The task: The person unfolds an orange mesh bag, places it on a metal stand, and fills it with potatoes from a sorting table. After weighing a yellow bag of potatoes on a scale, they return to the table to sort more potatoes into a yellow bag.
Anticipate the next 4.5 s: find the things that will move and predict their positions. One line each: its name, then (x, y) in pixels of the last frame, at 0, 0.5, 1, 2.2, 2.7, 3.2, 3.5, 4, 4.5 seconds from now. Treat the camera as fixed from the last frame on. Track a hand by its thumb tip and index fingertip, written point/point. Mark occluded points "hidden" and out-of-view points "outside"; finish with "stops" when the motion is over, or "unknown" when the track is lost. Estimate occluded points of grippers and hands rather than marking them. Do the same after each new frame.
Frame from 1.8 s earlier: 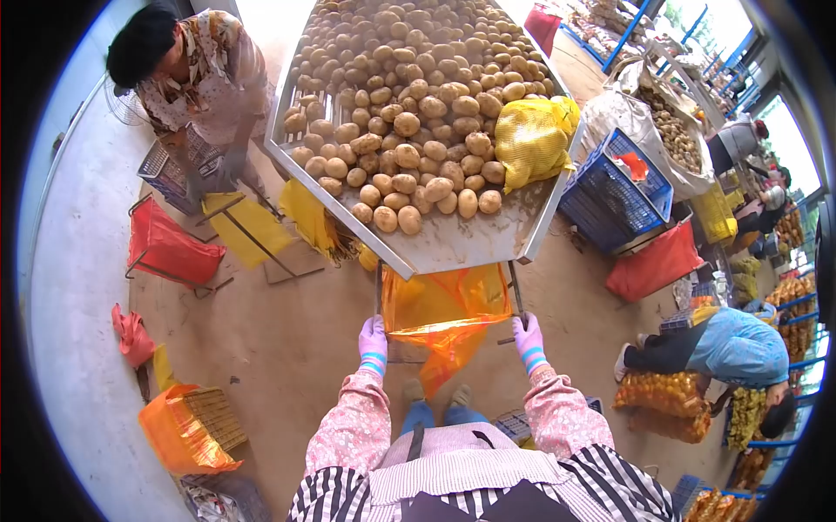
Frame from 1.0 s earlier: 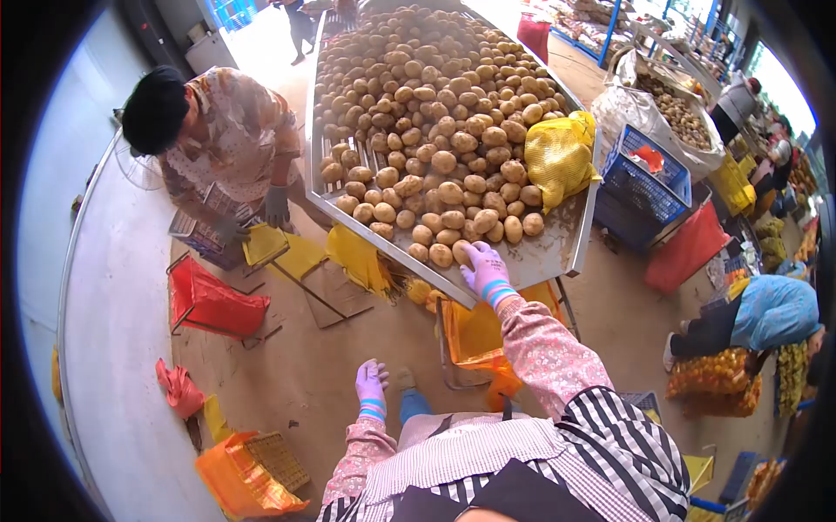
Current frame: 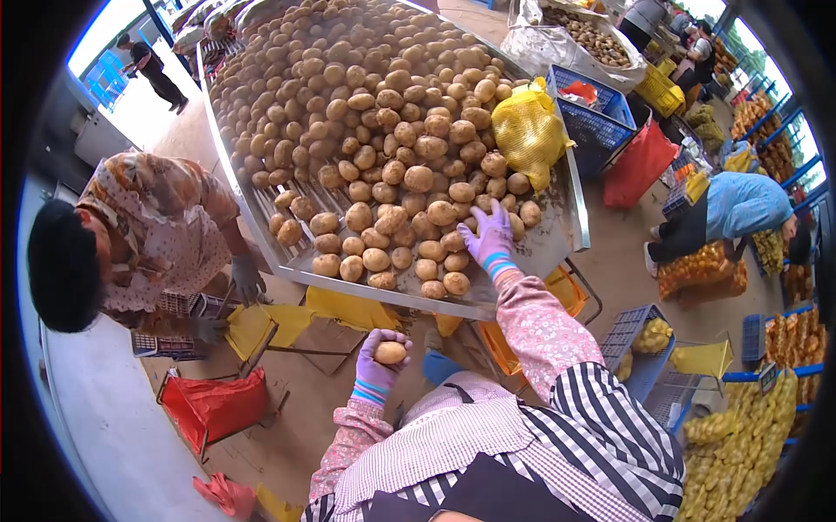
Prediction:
small oval potato: (389, 352) (354, 260) hidden hidden hidden hidden hidden hidden hidden
handful of three potatoes: hidden hidden (403, 258) (318, 262) (296, 279) (283, 290) (268, 304) (282, 338) (272, 368)
handful of potatoes: hidden hidden hidden hidden hidden hidden (303, 217) (301, 239) (335, 231)
left hand: (374, 330)/(388, 336) (364, 276)/(362, 267) (409, 273)/(401, 250) (292, 255)/(323, 243) (270, 274)/(298, 257) (257, 288)/(283, 269) (241, 303)/(264, 282) (251, 342)/(273, 320) (243, 374)/(259, 350)
right hand: (461, 223)/(475, 203) (498, 255)/(497, 245) (423, 192)/(425, 167) (356, 161)/(350, 148) (344, 195)/(347, 184) (364, 229)/(359, 223) (307, 218)/(312, 203) (304, 248)/(307, 232) (335, 228)/(340, 208)

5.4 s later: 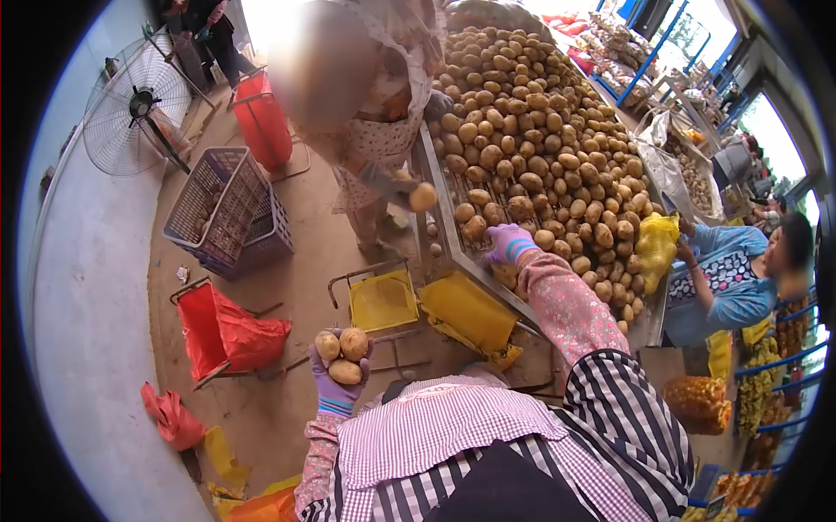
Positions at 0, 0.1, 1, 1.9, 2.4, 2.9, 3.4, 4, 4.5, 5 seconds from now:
metal stand with yellow mesh bag: (383, 300) (383, 300) (383, 300) (383, 300) (383, 300) (369, 293) (393, 280) (406, 271) stops
round potato: hidden hidden (497, 251) (478, 248) (373, 299) hidden hidden hidden hidden hidden
handful of potatoes: (502, 270) (501, 273) (511, 271) (499, 266) (417, 284) hidden hidden hidden hidden hidden
left hand: (308, 346)/(335, 334) (310, 344)/(335, 333) (384, 293)/(390, 299) (481, 253)/(483, 234) (361, 300)/(355, 297) (347, 337)/(337, 337) (363, 325)/(351, 318) (367, 305)/(357, 297) (353, 321)/(353, 322) (345, 341)/(351, 343)
right hand: (486, 262)/(491, 237) (486, 265)/(488, 238) (503, 254)/(504, 240) (495, 272)/(502, 262) (411, 271)/(408, 272) (402, 306)/(405, 308) (427, 295)/(427, 298) (454, 299)/(451, 297) (540, 257)/(548, 237) (590, 273)/(608, 268)

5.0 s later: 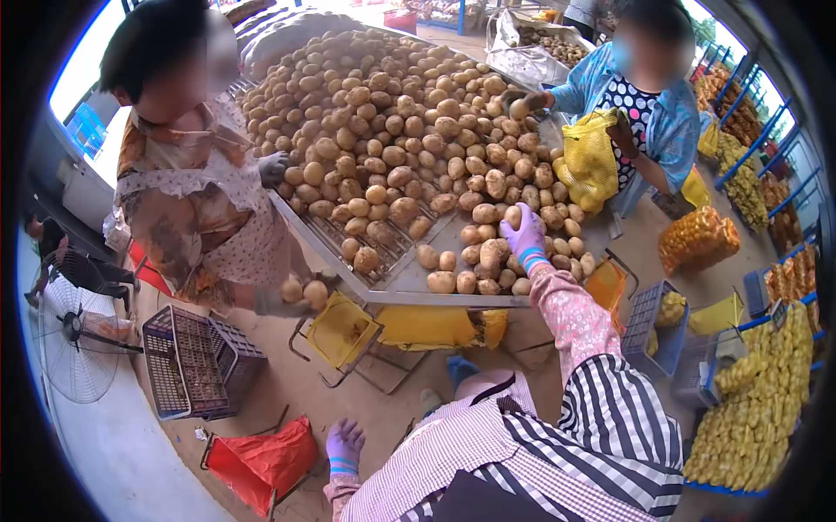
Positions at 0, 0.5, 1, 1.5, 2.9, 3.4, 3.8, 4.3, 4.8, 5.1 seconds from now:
handful of round potatoes: (515, 217) (418, 319) (445, 307) (477, 295) (431, 280) (436, 270) (450, 253) (449, 261) (464, 254) (465, 246)
left hand: (335, 422)/(344, 418) (399, 302)/(418, 301) (430, 286)/(447, 287) (467, 272)/(481, 278) (423, 266)/(431, 261) (426, 254)/(436, 251) (443, 238)/(453, 236) (439, 243)/(453, 246) (460, 235)/(466, 229) (459, 227)/(467, 224)
right hand: (501, 224)/(517, 205) (450, 276)/(450, 252) (547, 265)/(554, 242) (584, 265)/(593, 252) (515, 211)/(513, 206) (489, 151)/(500, 136) (506, 214)/(501, 193) (443, 134)/(445, 120) (479, 193)/(477, 175) (461, 200)/(459, 202)

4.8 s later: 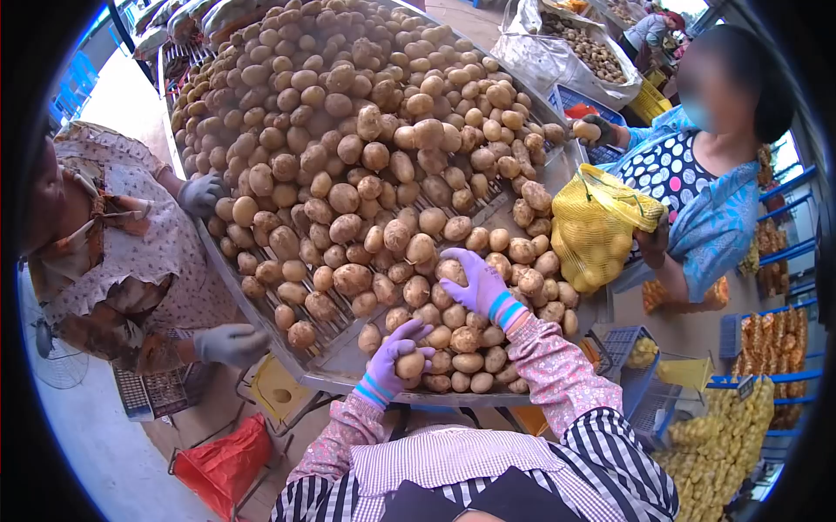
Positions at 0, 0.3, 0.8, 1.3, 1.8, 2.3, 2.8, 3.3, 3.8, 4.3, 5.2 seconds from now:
handful of round potatoes: (410, 364) (411, 361) (391, 372) (382, 373) (375, 387) (373, 406) (275, 402) hidden hidden hidden hidden
pale blotchy potato: hidden hidden hidden hidden hidden (499, 284) (506, 335) (466, 371) (392, 393) (445, 402) (443, 403)
large oblong potato: hidden hidden hidden hidden hidden hidden hidden hidden (463, 345) (453, 361) (449, 365)
left hand: (408, 345)/(420, 323) (406, 340)/(420, 324) (365, 346)/(407, 346) (360, 366)/(387, 344) (335, 372)/(373, 357) (332, 396)/(364, 384) (251, 405)/(267, 389) (432, 383)/(425, 361) (379, 370)/(384, 367) (448, 371)/(445, 348) (460, 381)/(447, 350)
right hand: (444, 282)/(446, 252) (416, 298)/(415, 292) (441, 251)/(432, 222) (415, 336)/(413, 304) (523, 331)/(524, 318) (501, 295)/(492, 271) (513, 322)/(505, 314) (480, 360)/(468, 350) (458, 356)/(463, 329) (473, 345)/(464, 343) (482, 343)/(485, 339)

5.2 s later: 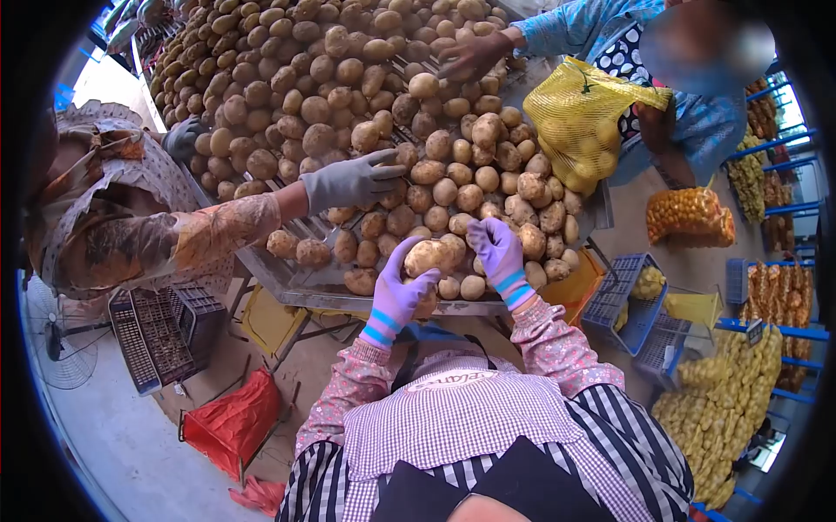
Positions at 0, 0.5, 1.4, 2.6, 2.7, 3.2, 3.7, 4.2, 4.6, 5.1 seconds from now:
pale blotchy potato: (423, 301) (422, 304) (387, 317) (269, 330) (267, 329) hidden hidden hidden hidden hidden
large oblong potato: (427, 257) (434, 259) (389, 273) (260, 313) (259, 314) hidden hidden hidden hidden hidden
handful of oblong potatoes: hidden hidden hidden hidden hidden hidden hidden hidden (450, 241) (476, 271)
left hand: (439, 273)/(424, 242) (415, 254)/(428, 250) (364, 271)/(395, 265) (249, 320)/(257, 311) (251, 321)/(258, 312) (299, 304)/(273, 282) (377, 252)/(359, 209) (404, 237)/(396, 214) (417, 236)/(411, 221) (399, 230)/(397, 214)
right hand: (461, 231)/(466, 230) (426, 277)/(436, 236) (541, 251)/(553, 223) (396, 287)/(392, 250) (386, 289)/(382, 254) (469, 271)/(481, 245) (493, 274)/(505, 251) (436, 257)/(434, 231) (446, 248)/(453, 229) (513, 252)/(479, 251)

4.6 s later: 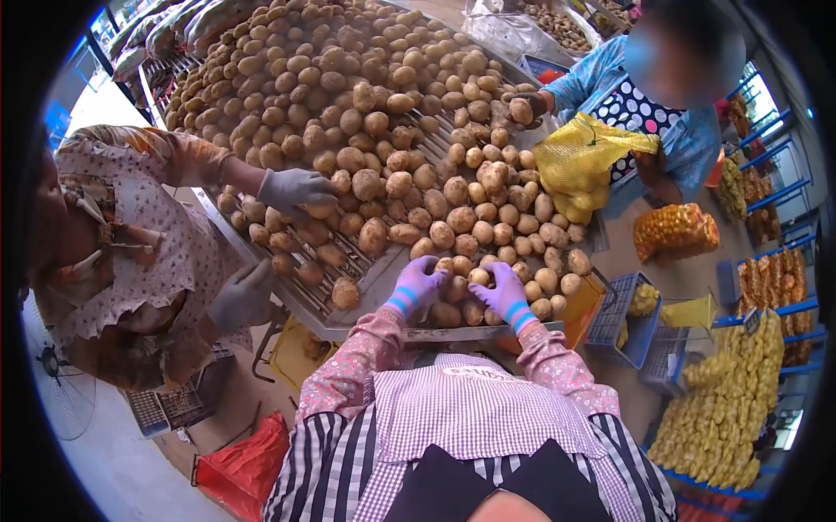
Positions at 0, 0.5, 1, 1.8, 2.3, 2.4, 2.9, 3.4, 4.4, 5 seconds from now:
handful of oblong potatoes: (479, 278) (507, 302) (502, 306) (510, 300) (512, 308) (516, 308) (488, 346) (344, 430) hidden hidden
left hand: (449, 276)/(440, 263) (433, 271)/(430, 257) (478, 268)/(477, 257) (463, 245)/(473, 250) (471, 279)/(503, 274) (481, 285)/(508, 277) (465, 329)/(490, 315) (310, 434)/(326, 404) (248, 428)/(254, 417) (362, 221)/(330, 207)
right hand: (477, 285)/(481, 267) (537, 282)/(508, 284) (520, 281)/(492, 273) (535, 282)/(505, 274) (544, 289)/(533, 282) (542, 295)/(537, 283) (492, 323)/(488, 313) (347, 399)/(335, 383) (411, 379)/(403, 372) (545, 307)/(555, 291)

